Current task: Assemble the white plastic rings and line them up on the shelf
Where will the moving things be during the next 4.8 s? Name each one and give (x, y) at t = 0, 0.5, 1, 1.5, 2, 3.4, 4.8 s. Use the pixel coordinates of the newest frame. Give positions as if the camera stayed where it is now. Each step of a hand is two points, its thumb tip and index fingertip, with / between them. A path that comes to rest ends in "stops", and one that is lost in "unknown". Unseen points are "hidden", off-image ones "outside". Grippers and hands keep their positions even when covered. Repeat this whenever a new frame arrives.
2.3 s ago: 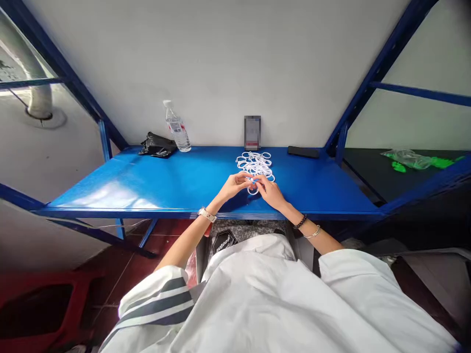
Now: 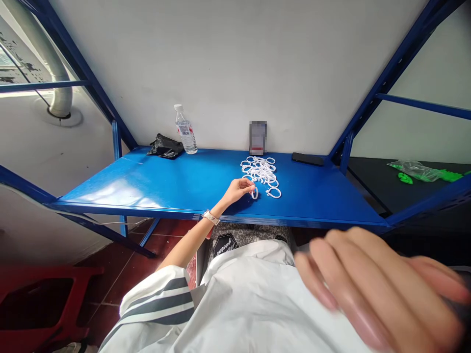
left hand: (257, 188)/(252, 188) (256, 188)/(250, 189) (256, 185)/(253, 185) (253, 183)/(254, 177) (253, 185)/(257, 179) stops
right hand: (286, 235)/(277, 225) (249, 192)/(248, 186) (254, 185)/(253, 186) (258, 182)/(256, 178) (258, 183)/(255, 180) (259, 185)/(254, 178) (261, 188)/(261, 187)

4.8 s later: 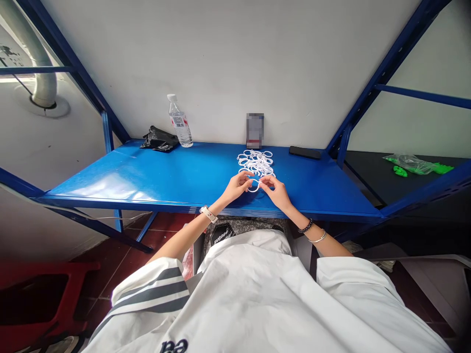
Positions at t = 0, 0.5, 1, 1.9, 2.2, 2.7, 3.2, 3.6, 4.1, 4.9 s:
left hand: (255, 180)/(255, 177) (258, 187)/(256, 175) (257, 184)/(257, 170) (258, 186)/(255, 174) (259, 187)/(255, 174) (260, 190)/(247, 180) (259, 187)/(253, 176) (259, 187)/(255, 178) (256, 180)/(250, 186) (253, 177)/(253, 184)

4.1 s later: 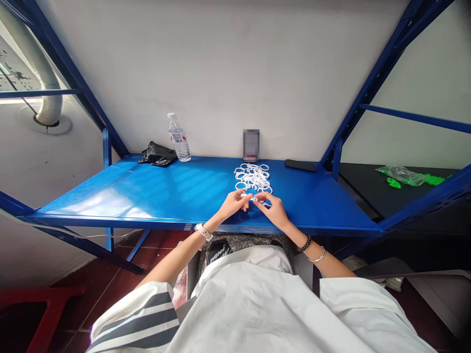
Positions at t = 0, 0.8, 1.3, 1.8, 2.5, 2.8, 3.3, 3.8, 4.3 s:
left hand: (253, 194)/(247, 200) (250, 191)/(251, 197) (257, 202)/(255, 194) (257, 203)/(254, 195) (258, 203)/(254, 197) (258, 204)/(254, 197) (255, 200)/(253, 195) (256, 200)/(253, 195) (257, 204)/(254, 194)

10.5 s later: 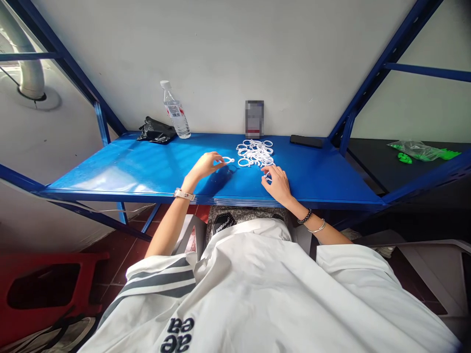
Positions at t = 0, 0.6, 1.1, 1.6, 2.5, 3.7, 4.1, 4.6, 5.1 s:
white plastic ring: (227, 160) (227, 170) (232, 169) (221, 159) (219, 153) (216, 153) (216, 153) (223, 147) (225, 149)
left hand: (230, 163)/(225, 164) (224, 171)/(225, 172) (237, 172)/(233, 170) (217, 164)/(226, 163) (218, 159)/(220, 155) (219, 164)/(218, 153) (219, 165)/(218, 152) (228, 159)/(226, 148) (227, 160)/(229, 149)
right hand: (264, 177)/(261, 173) (265, 180)/(259, 180) (264, 180)/(259, 184) (263, 180)/(259, 185) stops

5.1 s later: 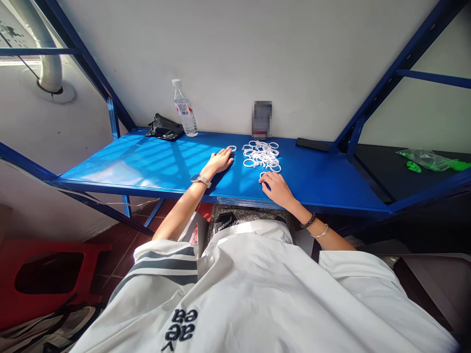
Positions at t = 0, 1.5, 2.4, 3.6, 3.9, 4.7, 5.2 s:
white plastic ring: (263, 176) (259, 177) (248, 167) (260, 166) (259, 160) (252, 167) (258, 176)
pile of white plastic rings: (261, 155) (261, 155) (272, 158) (300, 170) (305, 165) stops
left hand: (232, 160)/(235, 149) (262, 185)/(262, 173) (254, 174)/(250, 167) (265, 173)/(263, 166) (264, 164)/(262, 157) (257, 174)/(255, 165) (263, 182)/(263, 173)
right hand: (263, 182)/(259, 186) (264, 176)/(264, 176) (260, 155)/(259, 150) (289, 152)/(290, 152) (271, 168)/(268, 167) (276, 163)/(271, 162) (265, 174)/(262, 174)

